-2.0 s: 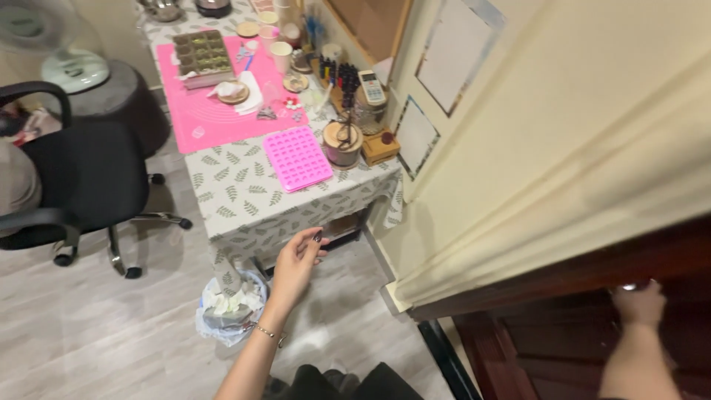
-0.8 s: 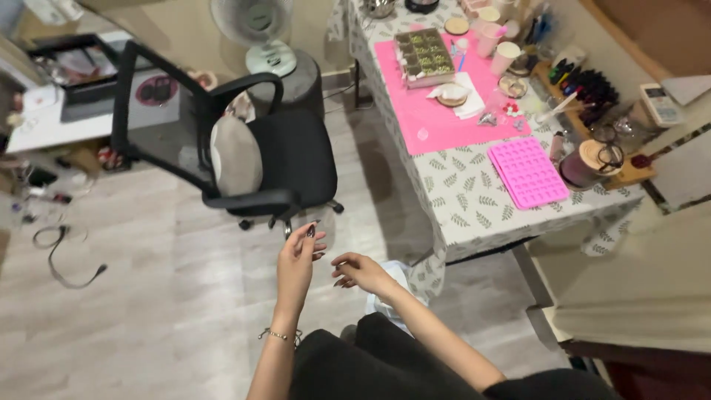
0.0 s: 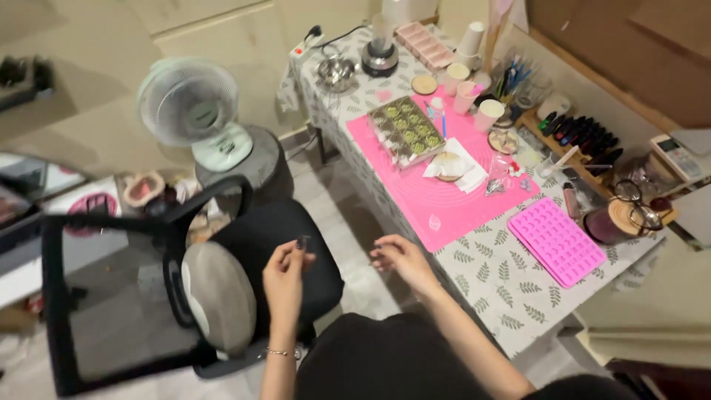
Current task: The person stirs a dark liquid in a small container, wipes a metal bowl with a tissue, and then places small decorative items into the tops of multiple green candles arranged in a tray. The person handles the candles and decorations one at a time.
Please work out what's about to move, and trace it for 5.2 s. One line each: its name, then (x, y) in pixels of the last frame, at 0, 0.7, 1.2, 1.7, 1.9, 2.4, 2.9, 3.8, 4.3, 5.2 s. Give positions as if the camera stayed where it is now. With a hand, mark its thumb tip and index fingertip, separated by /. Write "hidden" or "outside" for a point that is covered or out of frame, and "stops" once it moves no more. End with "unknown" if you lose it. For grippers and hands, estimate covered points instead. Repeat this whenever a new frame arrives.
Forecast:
clear zip bag of candle wicks: (498, 177) (498, 177) (498, 177) (498, 177) (498, 177) (498, 177) (498, 177) (498, 177) (481, 186) (398, 79)
left hand: (297, 249)/(305, 248) (355, 129)/(360, 123) (372, 74)/(378, 70) (380, 56)/(388, 52) (375, 59)/(383, 56) (377, 65)/(383, 60) (364, 51)/(369, 53) (364, 53)/(376, 67) (378, 49)/(389, 61) (389, 68)/(407, 44)
right hand: (384, 249)/(377, 246) (420, 146)/(416, 145) (435, 126)/(432, 125) (417, 109)/(417, 108) (413, 109)/(413, 110) (412, 114)/(413, 113) (424, 105)/(417, 106) (423, 150)/(425, 152) (471, 182)/(482, 176) (411, 52)/(413, 54)

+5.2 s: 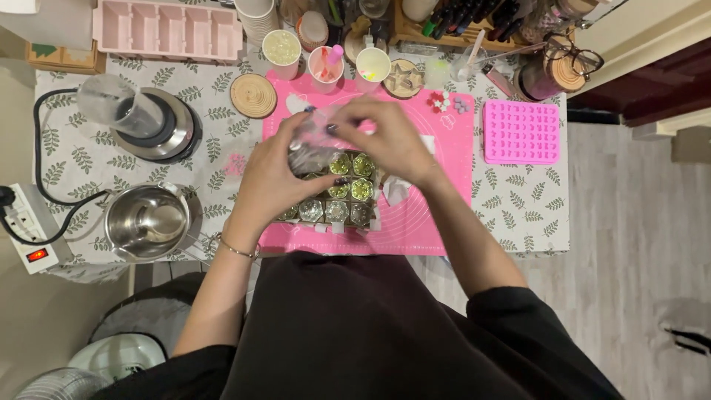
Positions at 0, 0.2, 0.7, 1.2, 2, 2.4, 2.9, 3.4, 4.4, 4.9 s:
clear zip bag of candle wicks: (312, 144) (295, 159) (293, 174) (296, 174) (296, 163) (291, 162) (297, 163) (291, 160) (255, 141) (217, 139)
short white wick with metal tab: hidden hidden hidden hidden hidden hidden hidden hidden (299, 126) (267, 136)
left hand: (334, 178)/(306, 110) (307, 184)/(305, 160) (289, 217)/(296, 202) (296, 211)/(307, 185) (303, 186)/(294, 151) (294, 185)/(294, 152) (303, 198)/(303, 146) (292, 185)/(300, 148) (247, 161)/(213, 123) (255, 173)/(239, 142)
right hand: (337, 126)/(333, 120) (301, 139)/(297, 133) (316, 148)/(295, 152) (302, 187)/(288, 180) (315, 178)/(298, 166) (307, 169)/(297, 157) (312, 175)/(303, 166) (310, 159)/(300, 147) (312, 136)/(309, 128) (288, 148)/(286, 141)

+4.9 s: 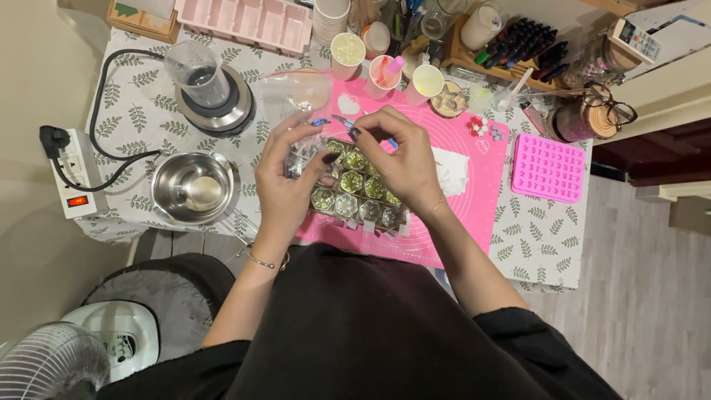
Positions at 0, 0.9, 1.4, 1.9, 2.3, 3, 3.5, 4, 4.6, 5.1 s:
clear zip bag of candle wicks: (298, 117) (311, 129) (239, 131) (236, 139) (241, 140) (276, 141) (327, 147) (330, 155) (306, 127) (295, 130)
short white wick with metal tab: (343, 122) (342, 133) (355, 147) (343, 152) (342, 151) hidden hidden hidden hidden hidden
short white wick with metal tab: hidden hidden hidden hidden hidden hidden hidden hidden (377, 78) (409, 145)
left hand: (330, 152)/(321, 122) (329, 162)/(328, 136) (273, 158)/(241, 118) (270, 164)/(239, 127) (273, 165)/(243, 125) (304, 172)/(209, 110) (342, 186)/(306, 105) (335, 184)/(332, 122) (314, 162)/(303, 107) (308, 166)/(297, 113)
right hand: (360, 137)/(358, 130) (359, 136)/(353, 132) (355, 150)/(354, 145) (345, 151)/(344, 148) (346, 152)/(343, 149) (361, 117)/(360, 105) (362, 118)/(343, 116) (353, 163)/(347, 158) (383, 94)/(377, 85) (420, 146)/(413, 131)

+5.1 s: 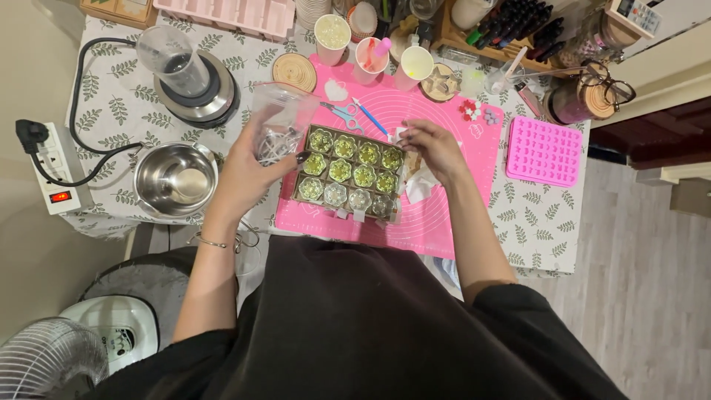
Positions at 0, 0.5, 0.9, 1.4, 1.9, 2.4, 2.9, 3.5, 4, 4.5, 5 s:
clear zip bag of candle wicks: (280, 124) (309, 119) (306, 105) (308, 107) (316, 116) (309, 117) (236, 108) (247, 119) (256, 123) (257, 126) (279, 127)
short white wick with metal tab: (401, 136) (382, 130) (347, 128) (343, 133) (350, 135) (350, 137) (366, 145) hidden hidden hidden hidden
left hand: (295, 161)/(281, 107) (326, 153)/(284, 93) (354, 160)/(334, 128) (341, 144)/(327, 129) (341, 147)/(334, 133) (334, 149)/(327, 135) (275, 138)/(258, 114) (272, 141)/(268, 122) (279, 143)/(274, 124) (279, 146)/(275, 127) (295, 151)/(240, 105)
right hand: (413, 137)/(405, 121) (395, 132)/(385, 129) (358, 135)/(357, 123) (356, 137)/(352, 128) (367, 132)/(357, 130) (368, 139)/(363, 130) (366, 145)/(366, 139) (358, 153)/(357, 149) (359, 155)/(356, 147) (358, 153)/(354, 146) (363, 137)/(361, 127)

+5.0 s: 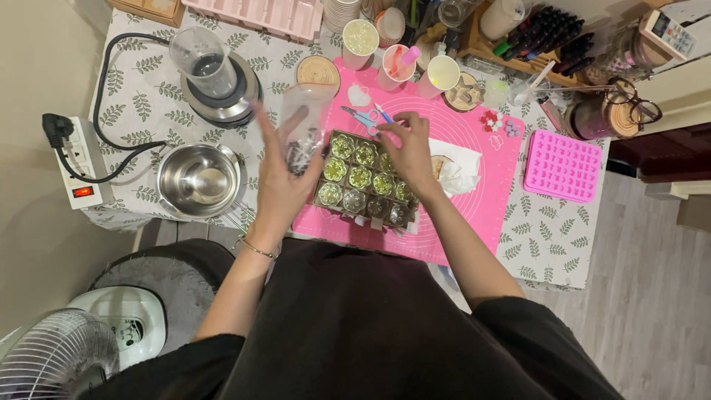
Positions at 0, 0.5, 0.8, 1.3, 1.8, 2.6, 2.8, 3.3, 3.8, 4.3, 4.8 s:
clear zip bag of candle wicks: (303, 129) (339, 133) (351, 135) (368, 152) (370, 154) (348, 139) (339, 128) (328, 136) (334, 140) (333, 146) (334, 146)
short white wick with metal tab: hidden hidden hidden hidden hidden hidden (419, 88) (415, 143) (402, 153) (401, 157) (398, 159)
left hand: (317, 152)/(267, 105) (351, 166)/(325, 106) (353, 170)/(345, 140) (355, 183)/(358, 160) (365, 182)/(365, 165) (339, 163)/(343, 143) (328, 157)/(329, 137) (321, 159)/(322, 141) (327, 166)/(326, 148) (324, 170)/(326, 155) (326, 170)/(328, 155)
right hand: (381, 140)/(379, 130) (386, 114)/(372, 100) (383, 107)/(372, 97) (397, 150)/(369, 147) (385, 167)/(375, 157) (391, 151)/(383, 143) (424, 97)/(419, 94) (418, 144)/(417, 132) (403, 158)/(403, 151) (398, 161)/(398, 156) (395, 167)/(394, 161)

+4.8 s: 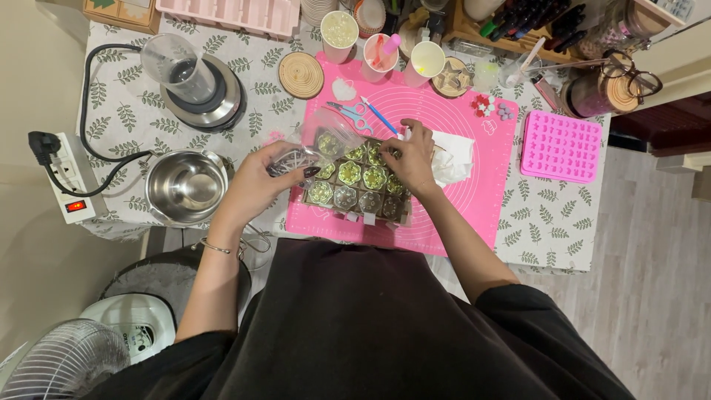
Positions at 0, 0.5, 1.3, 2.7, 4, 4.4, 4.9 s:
clear zip bag of candle wicks: (313, 147) (314, 147) (381, 153) (370, 106) (356, 100) (361, 99) (358, 105)
left hand: (307, 173)/(309, 156) (307, 172)/(307, 151) (370, 174)/(378, 150) (371, 135)/(371, 120) (359, 122)/(361, 111) (361, 130)/(366, 116) (365, 132)/(369, 118)
right hand: (384, 159)/(382, 154) (385, 160)/(384, 153) (409, 165)/(394, 146) (385, 137)/(384, 130) (396, 136)/(389, 127) (392, 123)/(385, 120) (391, 130)/(387, 115)

